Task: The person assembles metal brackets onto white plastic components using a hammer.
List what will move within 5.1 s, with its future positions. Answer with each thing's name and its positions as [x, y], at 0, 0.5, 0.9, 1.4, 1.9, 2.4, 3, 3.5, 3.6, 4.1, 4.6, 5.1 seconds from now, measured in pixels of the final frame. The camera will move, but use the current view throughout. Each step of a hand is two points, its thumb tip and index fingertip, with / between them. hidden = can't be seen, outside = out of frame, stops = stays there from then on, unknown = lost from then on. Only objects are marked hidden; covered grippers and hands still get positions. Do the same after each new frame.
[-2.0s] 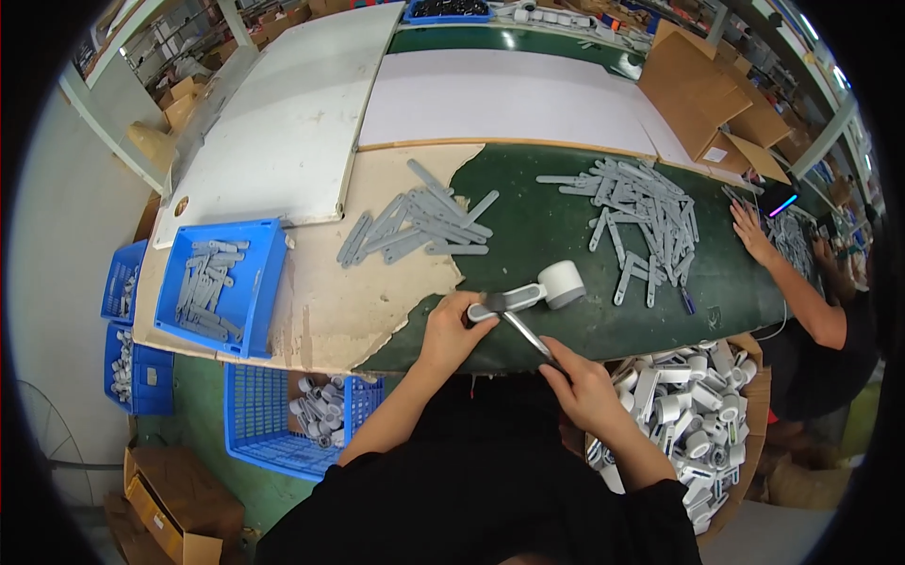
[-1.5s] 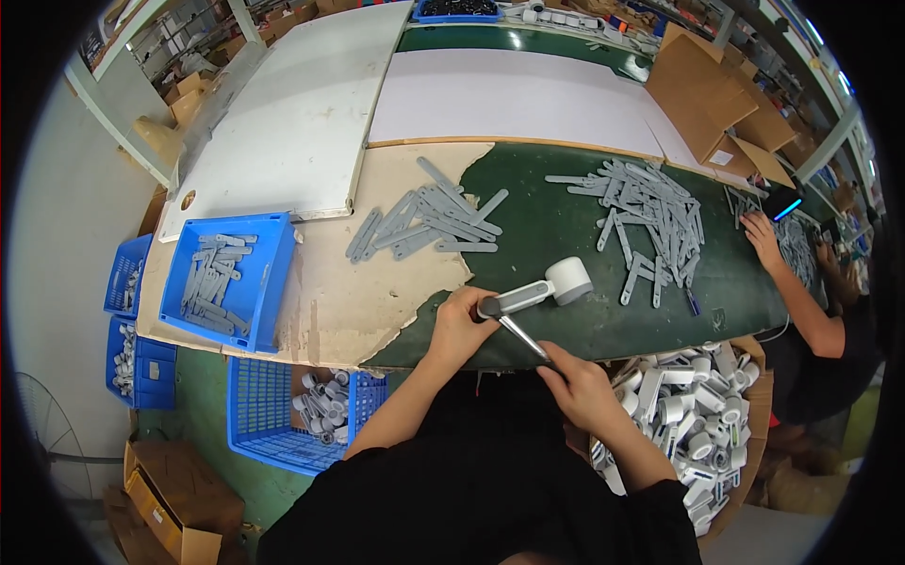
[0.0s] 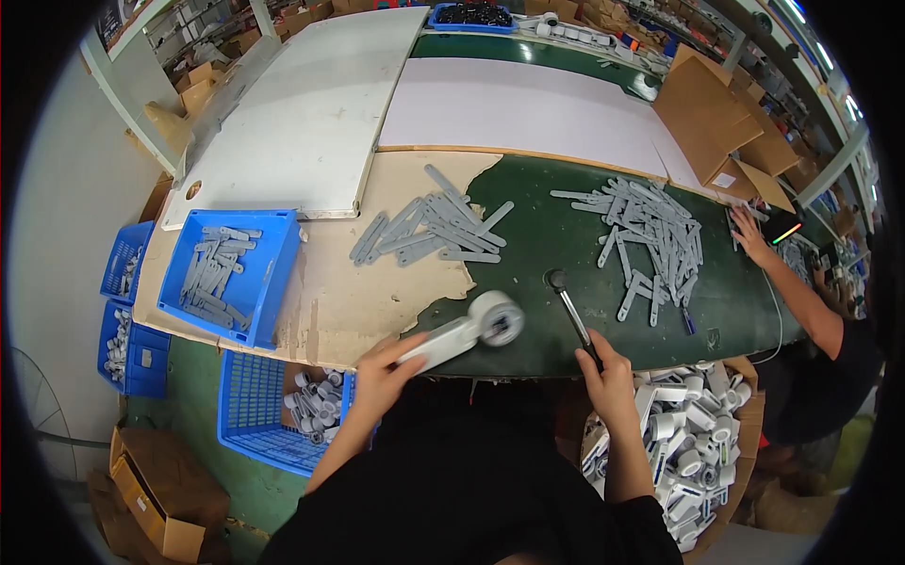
hammer with black grip: [581, 331] [523, 287] stops
white plastic fan housing: [461, 335] [293, 416] [298, 421] hidden hidden hidden hidden hidden hidden hidden hidden hidden
gray metal bracket: hidden hidden hidden hidden hidden hidden [576, 227] [530, 223] [531, 225] [538, 220] stops
large bunch of gray brackets: hidden hidden hidden hidden [559, 201] [634, 179] [624, 235] [663, 189] [698, 201] [704, 239] [699, 259] [696, 262]
left hand: [422, 360]/[420, 333] [285, 435]/[283, 431] [321, 429]/[320, 434] [383, 423]/[380, 407] [523, 311]/[536, 293] [571, 210]/[569, 203] [573, 221]/[568, 215] [522, 227]/[522, 224] [520, 229]/[520, 225] [559, 252]/[549, 243] [560, 260]/[550, 251] [561, 248]/[556, 246]
right hand: [581, 354]/[587, 333] [531, 288]/[538, 274] [616, 259]/[620, 242] [583, 248]/[598, 237] [559, 213]/[568, 201] [633, 187]/[638, 188] [613, 245]/[619, 244] [661, 188]/[661, 186] [696, 205]/[696, 192] [702, 242]/[708, 245] [688, 261]/[696, 263] [684, 266]/[691, 270]

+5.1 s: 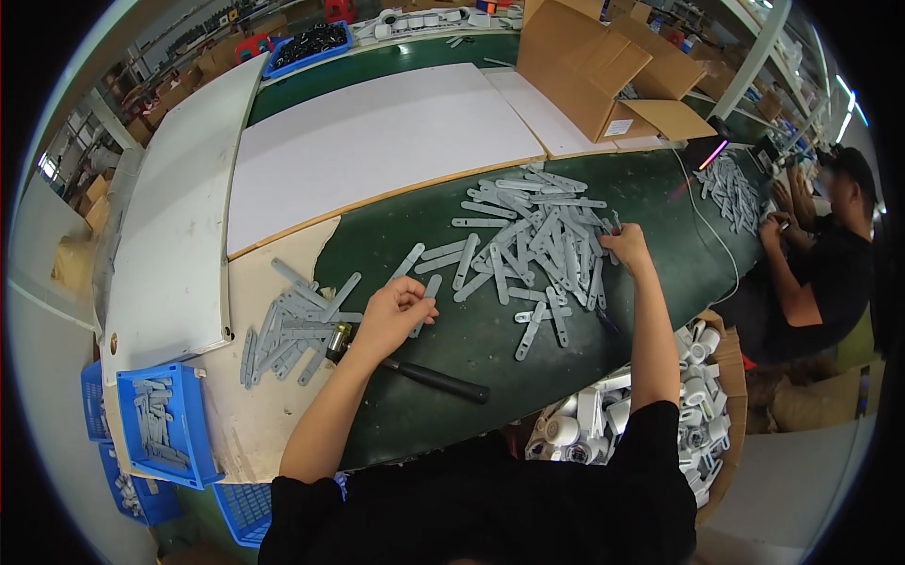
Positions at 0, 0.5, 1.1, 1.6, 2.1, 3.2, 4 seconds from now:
large bunch of gray brackets: [614, 232] [558, 261] [582, 244] [615, 217] [326, 303] [523, 220] [541, 245]
small bunch of gray brackets: [426, 304] [465, 273] [346, 316] [274, 322] hidden hidden hidden
left hand: [430, 300]/[426, 298] [487, 292]/[492, 292] [348, 300]/[359, 304] [274, 329]/[267, 321] [262, 343]/[253, 323] [309, 330]/[309, 320] [460, 259]/[457, 260]
right hand: [600, 242]/[611, 242] [551, 279]/[558, 268] [571, 244]/[566, 245] [602, 228]/[609, 231] [338, 311]/[322, 297] [509, 230]/[528, 231] [525, 253]/[531, 261]

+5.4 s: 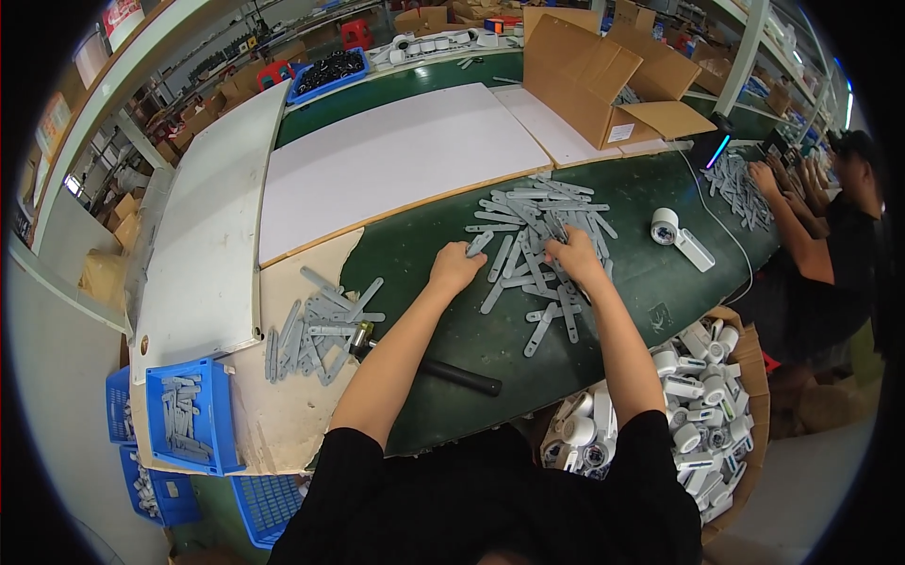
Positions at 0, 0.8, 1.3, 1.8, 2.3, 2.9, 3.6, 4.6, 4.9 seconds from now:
large bunch of gray brackets: [559, 236] [537, 236] [520, 231] [529, 232] [568, 245] [553, 240] [524, 252] [600, 312] [582, 318]
small bunch of gray brackets: [478, 246] [495, 249] [472, 246] [494, 241] [497, 275] [514, 244] [491, 256] [538, 312] [538, 291]
left hand: [485, 259]/[473, 258] [505, 268]/[490, 264] [485, 263]/[475, 263] [515, 256]/[505, 262] [500, 295]/[486, 290] [536, 261]/[524, 261] [494, 269]/[490, 278] [536, 332]/[523, 326] [557, 304]/[547, 312]
right hand: [548, 242]/[551, 246] [530, 256]/[545, 244] [514, 256]/[528, 246] [513, 230]/[511, 229] [557, 268]/[564, 255] [533, 253]/[535, 253] [536, 262]/[535, 246] [586, 313]/[584, 316] [573, 301]/[573, 301]

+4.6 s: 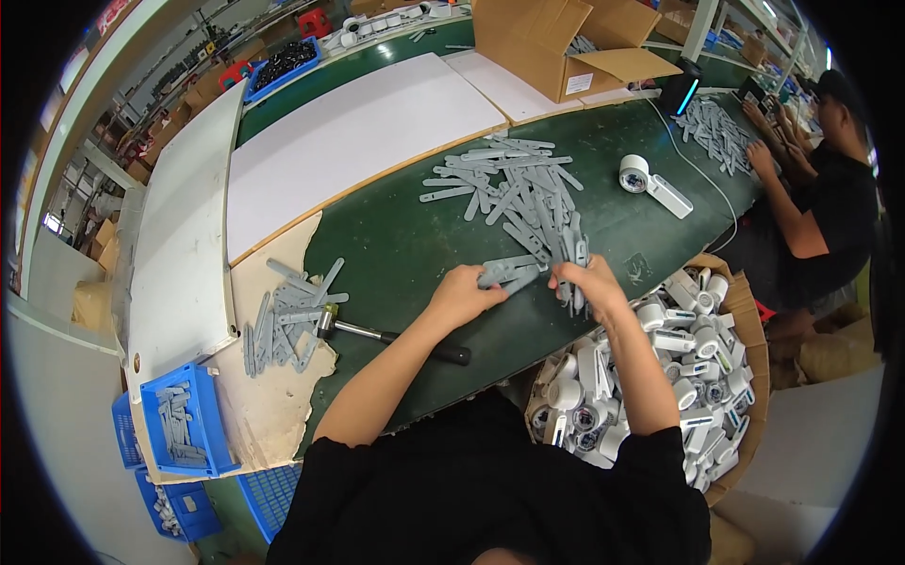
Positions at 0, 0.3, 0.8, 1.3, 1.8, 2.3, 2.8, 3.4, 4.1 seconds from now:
large bunch of gray brackets: [571, 268] [552, 275] [603, 246] [499, 225] [569, 220] [575, 211] [554, 202] [537, 214] [597, 98]
small bunch of gray brackets: [506, 274] [502, 252] [510, 272] [480, 274] [323, 279] hidden hidden hidden hidden
pair of gray brackets: hidden hidden hidden hidden hidden hidden hidden [513, 226] [414, 278]
left hand: [507, 295]/[493, 290] [522, 263]/[515, 273] [503, 292]/[492, 261] [475, 297]/[463, 279] [331, 286]/[319, 281] [354, 263]/[338, 234] [537, 226]/[524, 213] [518, 221]/[518, 222] [403, 249]/[413, 254]
right hand: [556, 270]/[556, 274] [540, 259]/[540, 259] [592, 249]/[586, 247] [489, 250]/[509, 231] [556, 227]/[559, 221] [566, 222]/[583, 211] [551, 222]/[568, 206] [523, 239]/[532, 227] [593, 64]/[596, 81]

